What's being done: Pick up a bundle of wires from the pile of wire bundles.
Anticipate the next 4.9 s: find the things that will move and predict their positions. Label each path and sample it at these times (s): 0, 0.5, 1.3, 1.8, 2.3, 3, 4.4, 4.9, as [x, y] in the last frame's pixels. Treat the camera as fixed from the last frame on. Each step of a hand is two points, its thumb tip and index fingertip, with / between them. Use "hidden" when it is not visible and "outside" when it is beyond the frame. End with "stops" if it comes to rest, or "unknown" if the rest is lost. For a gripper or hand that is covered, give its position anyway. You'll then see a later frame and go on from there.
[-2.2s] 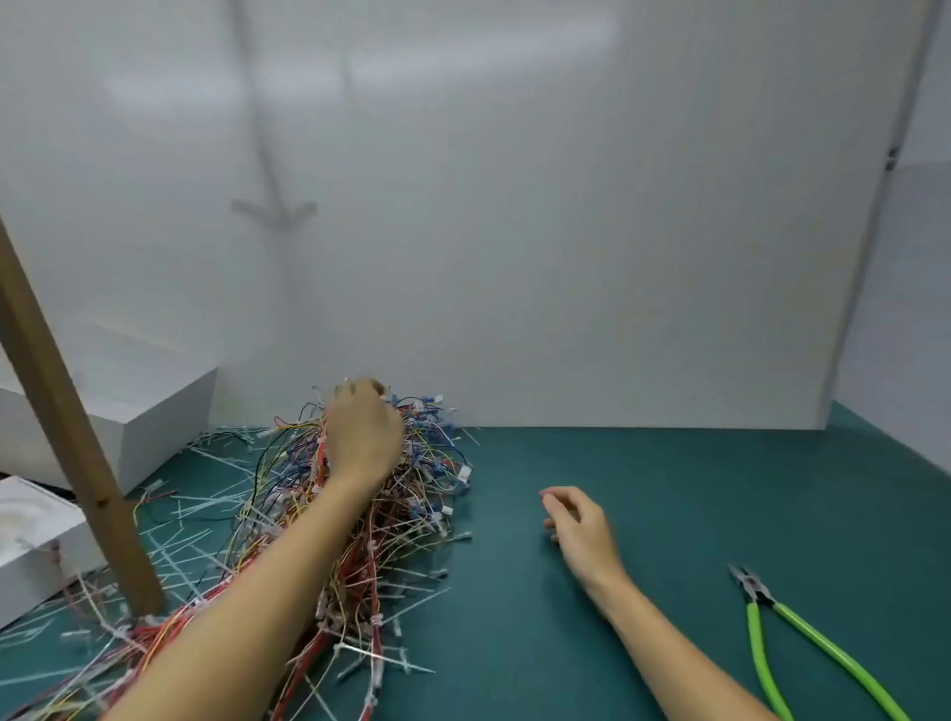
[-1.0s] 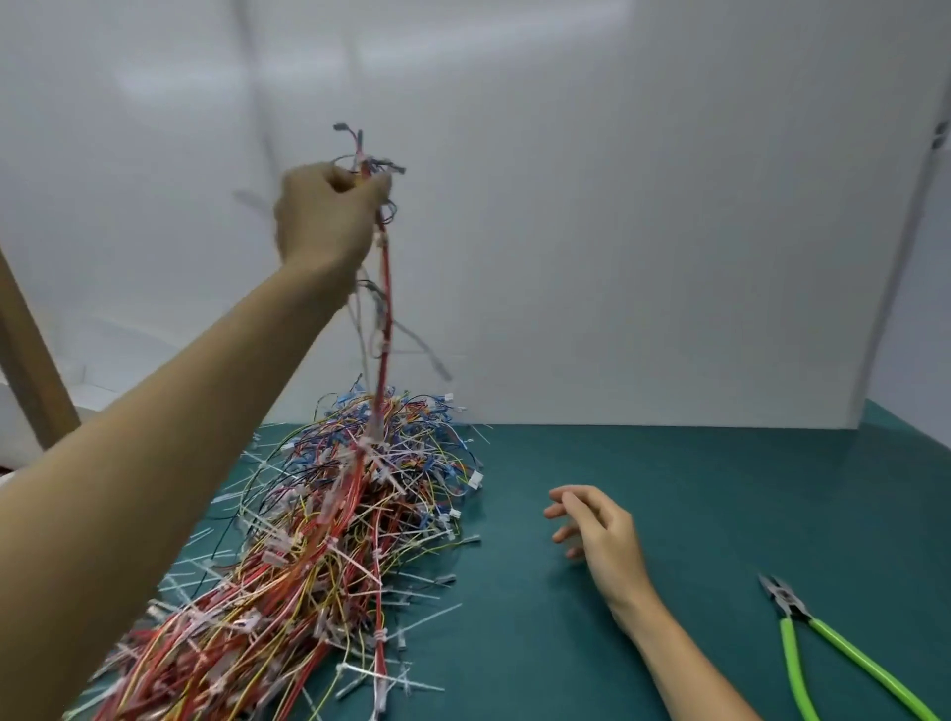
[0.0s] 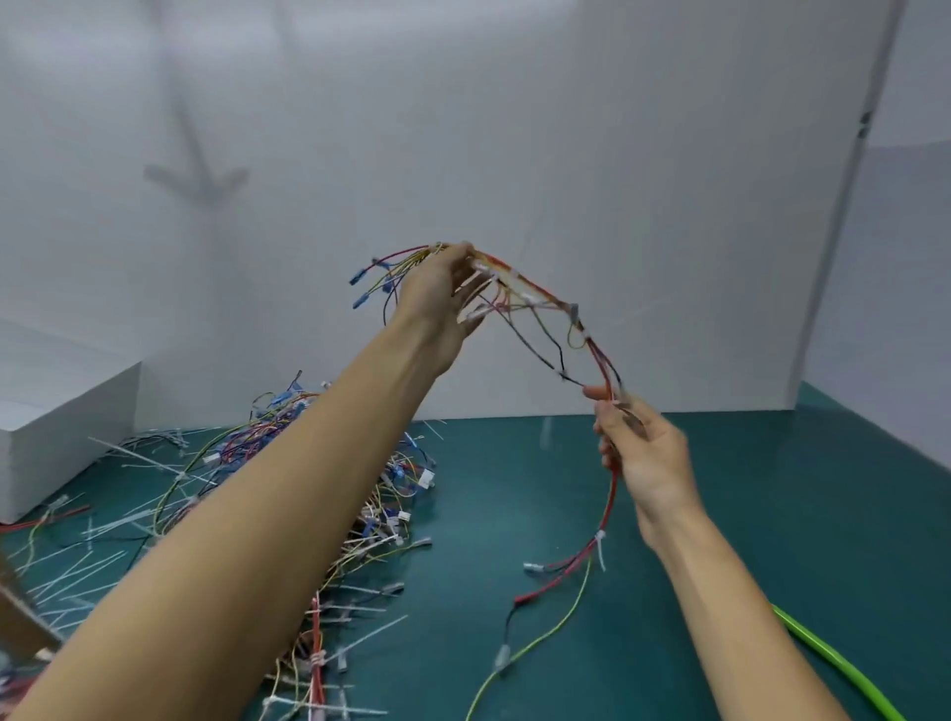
multicolored wire bundle: [602, 364] [564, 471] [582, 454] [577, 444] [601, 428] [616, 426] [596, 422] [584, 428]
left hand: [468, 248]/[477, 258] [521, 369]/[541, 371] [559, 366]/[568, 376] [527, 340]/[540, 353] [545, 427]/[545, 437] [567, 466]/[566, 398] [570, 374]/[550, 350] [573, 397]/[577, 392]
right hand: [597, 404]/[585, 396] [610, 405]/[593, 359] [563, 376]/[560, 369] [553, 406]/[547, 395] [599, 353]/[597, 344] [625, 346]/[623, 337] [601, 340]/[608, 331] [585, 349]/[563, 332]

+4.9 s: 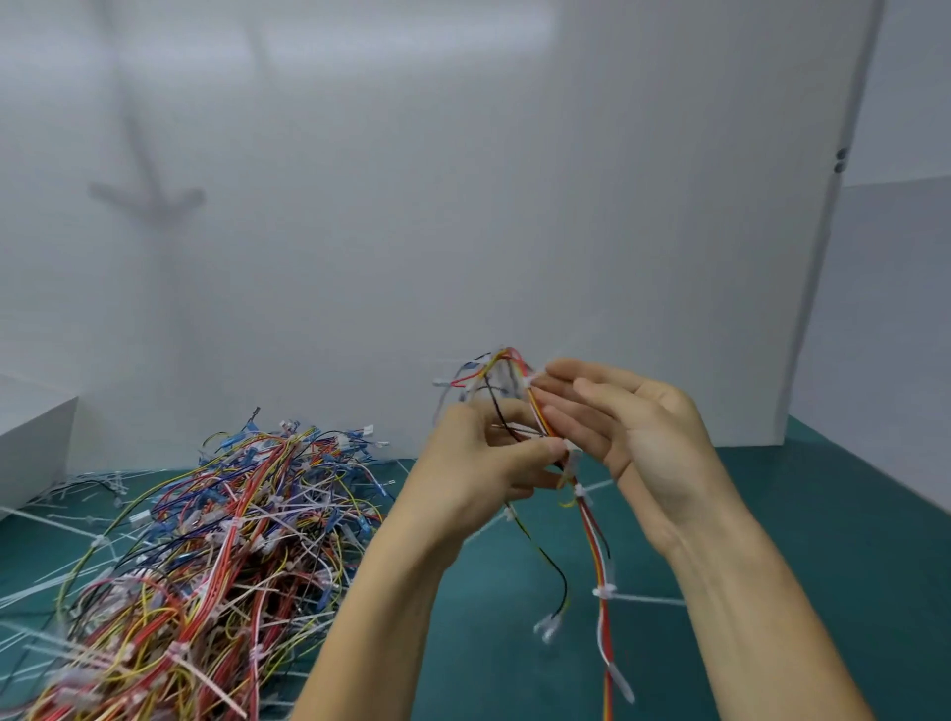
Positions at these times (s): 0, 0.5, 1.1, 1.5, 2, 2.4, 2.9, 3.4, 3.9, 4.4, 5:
multicolored wire bundle: [574, 483] [516, 441] [593, 400] [610, 405] [620, 415] [609, 404] [551, 441] [465, 442] [575, 438] [527, 447] [517, 516]
left hand: [560, 446]/[565, 440] [470, 388]/[479, 381] [534, 471]/[521, 399] [511, 506]/[516, 511] [488, 473]/[499, 485] [482, 426]/[494, 428] [418, 387]/[465, 431] [459, 407]/[454, 374] [546, 473]/[577, 416] [525, 374]/[543, 379] [508, 436]/[516, 448]
right hand: [573, 391]/[548, 372] [521, 489]/[516, 492] [588, 378]/[579, 379] [622, 367]/[612, 365] [649, 364]/[634, 367] [650, 364]/[634, 364] [559, 422]/[543, 415] [537, 531]/[525, 479] [592, 354]/[566, 371] [516, 381]/[498, 418] [688, 590]/[696, 598]

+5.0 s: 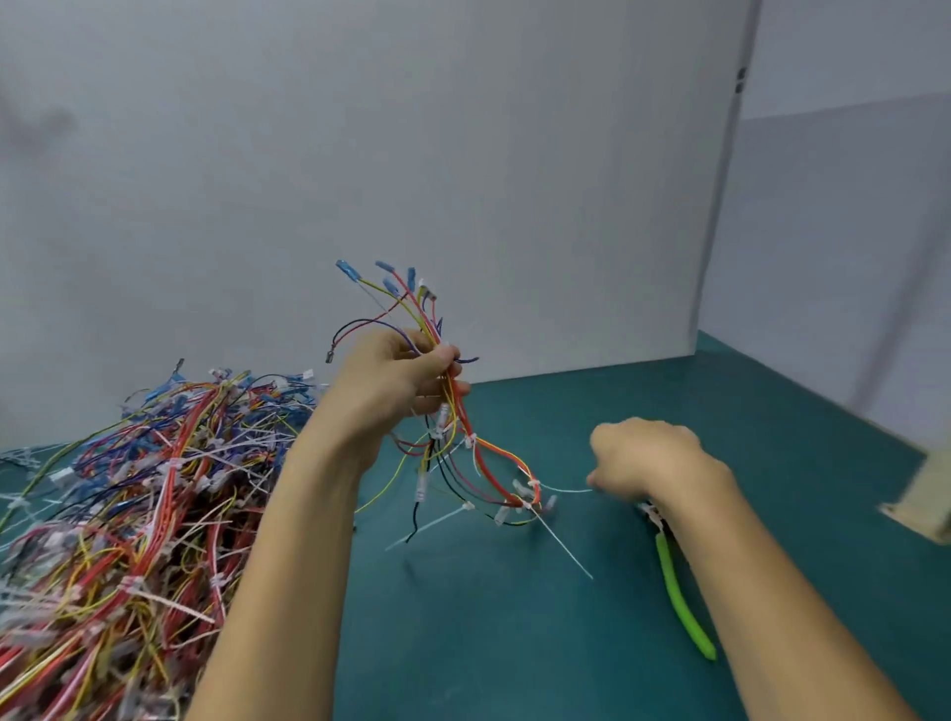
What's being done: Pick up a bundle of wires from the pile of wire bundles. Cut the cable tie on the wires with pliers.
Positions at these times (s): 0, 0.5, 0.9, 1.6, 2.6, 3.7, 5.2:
multicolored wire bundle: [461, 424] [479, 436] [469, 406] [422, 387] [417, 387] [437, 370] [435, 362]
green-handled cutting pliers: [673, 572] [654, 566] [635, 536] [605, 453] [493, 373] [492, 373] [488, 367]
left hand: [446, 351]/[455, 363] [479, 366]/[478, 378] [456, 349]/[468, 347] [403, 319]/[403, 309] [396, 319]/[399, 312] [427, 309]/[426, 305] [421, 301]/[431, 293]
right hand: [613, 472]/[619, 476] [612, 493]/[632, 507] [607, 528]/[647, 511] [596, 442]/[624, 461] [469, 328]/[464, 358] [456, 323]/[460, 378] [458, 322]/[464, 377]

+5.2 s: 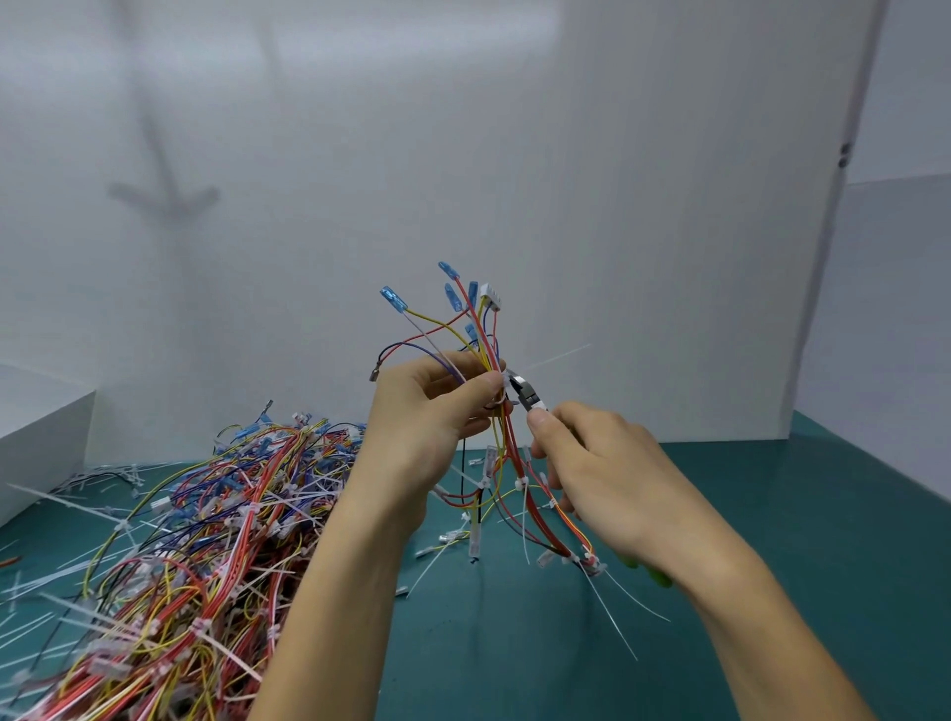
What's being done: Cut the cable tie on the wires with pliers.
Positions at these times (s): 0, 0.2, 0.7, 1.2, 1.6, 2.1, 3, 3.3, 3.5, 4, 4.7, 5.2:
multicolored wire bundle: [505, 439] [505, 437] [509, 437] [511, 434] [511, 438] [510, 439] [521, 434] [556, 437] [559, 437] [534, 456] [509, 452] [507, 443]
green-handled cutting pliers: [562, 453] [562, 452] [562, 457] [563, 467] [564, 468] [562, 470] [582, 427] [623, 408] [631, 411] [605, 420] [582, 400] [562, 416]
left hand: [496, 375]/[508, 370] [502, 376]/[507, 371] [507, 381]/[509, 372] [514, 387]/[513, 369] [515, 389]/[522, 373] [512, 390]/[511, 373] [486, 347]/[500, 358] [468, 328]/[496, 379] [537, 400]/[526, 403] [525, 411]/[525, 424] [472, 359]/[488, 393] [479, 352]/[482, 370]
right hand: [532, 400]/[533, 455] [533, 398]/[535, 453] [530, 397]/[531, 461] [531, 394]/[529, 463] [534, 393]/[534, 466] [533, 398]/[527, 471] [523, 426]/[537, 427] [561, 399]/[580, 397] [572, 395]/[590, 390] [555, 408]/[562, 409] [608, 356]/[563, 358] [563, 373]/[548, 407]

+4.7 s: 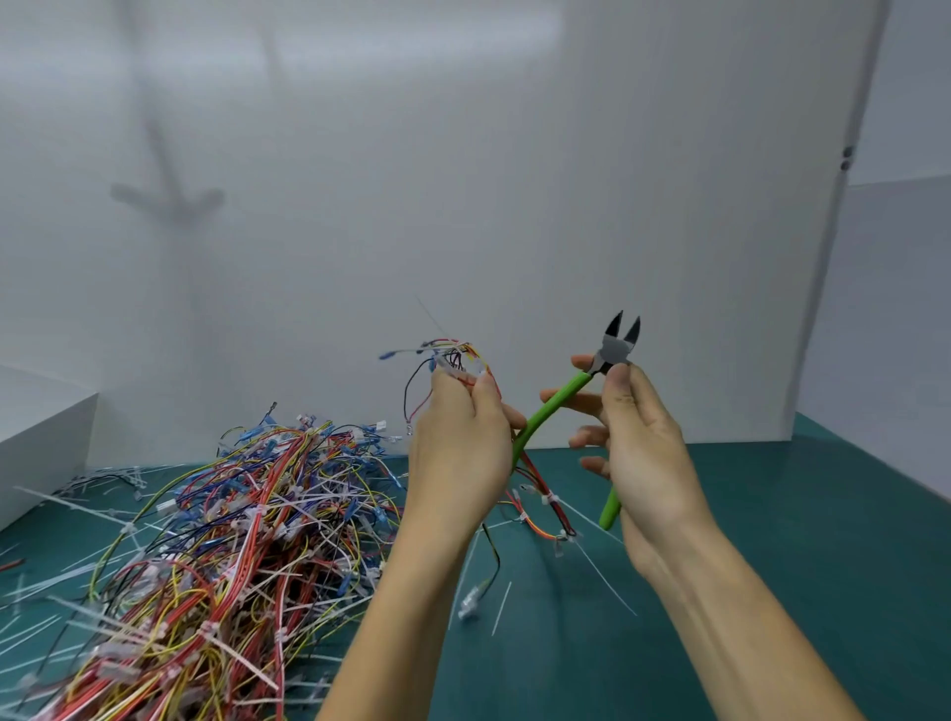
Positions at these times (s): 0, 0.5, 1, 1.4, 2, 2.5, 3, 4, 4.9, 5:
multicolored wire bundle: [517, 453] [516, 445] [526, 452] [491, 452] [488, 462] [489, 461] [490, 457] [543, 447] [515, 455] [517, 455]
green-handled cutting pliers: [591, 401] [571, 417] [615, 413] [583, 422] [585, 434] [592, 436] [596, 430] [597, 408] [575, 433] [576, 433]
left hand: [480, 361]/[496, 395] [488, 354]/[492, 372] [526, 375]/[532, 389] [516, 380]/[513, 377] [515, 397]/[510, 394] [518, 399]/[511, 398] [506, 397]/[495, 394] [542, 400]/[543, 414] [506, 390]/[516, 411] [509, 392]/[517, 412]
right hand: [618, 358]/[572, 359] [574, 374]/[556, 408] [588, 391]/[583, 380] [551, 398]/[583, 441] [543, 413]/[571, 432] [552, 416]/[586, 442] [558, 400]/[581, 461] [529, 424]/[552, 419] [535, 421]/[569, 444] [533, 417]/[569, 441]

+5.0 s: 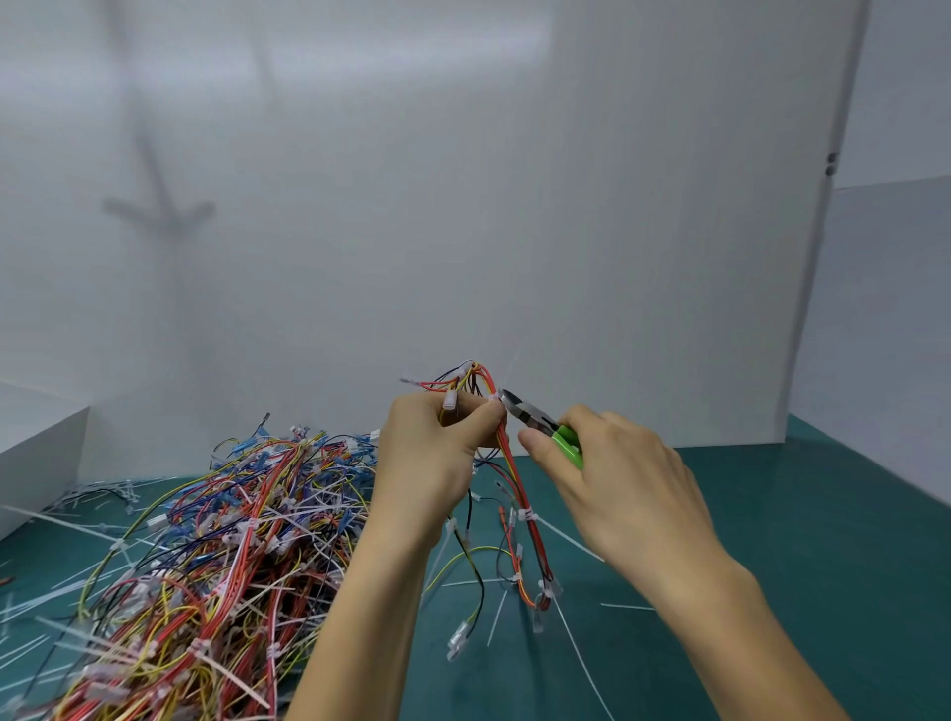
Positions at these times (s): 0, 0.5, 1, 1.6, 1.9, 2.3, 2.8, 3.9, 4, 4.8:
multicolored wire bundle: [508, 464] [513, 459] [509, 458] [508, 460] [507, 460] [506, 458] [516, 462] [528, 462] stops
green-handled cutting pliers: [566, 442] [570, 446] [568, 458] [567, 463] [566, 464] [570, 470] [565, 443] [582, 443] stops
left hand: [499, 401]/[508, 422] [503, 395]/[515, 412] [499, 395]/[511, 412] [495, 399]/[506, 412] [495, 398]/[506, 414] [488, 394]/[505, 400] [487, 390]/[497, 385] [499, 406]/[496, 393] [496, 403]/[492, 393] [492, 408]/[479, 392]
right hand: [523, 426]/[560, 450] [527, 414]/[568, 472] [525, 416]/[544, 487] [526, 418]/[534, 480] [526, 416]/[534, 479] [538, 400]/[532, 478] [504, 461]/[515, 457] [536, 414]/[566, 472] [533, 422]/[577, 479] [529, 424]/[580, 476]

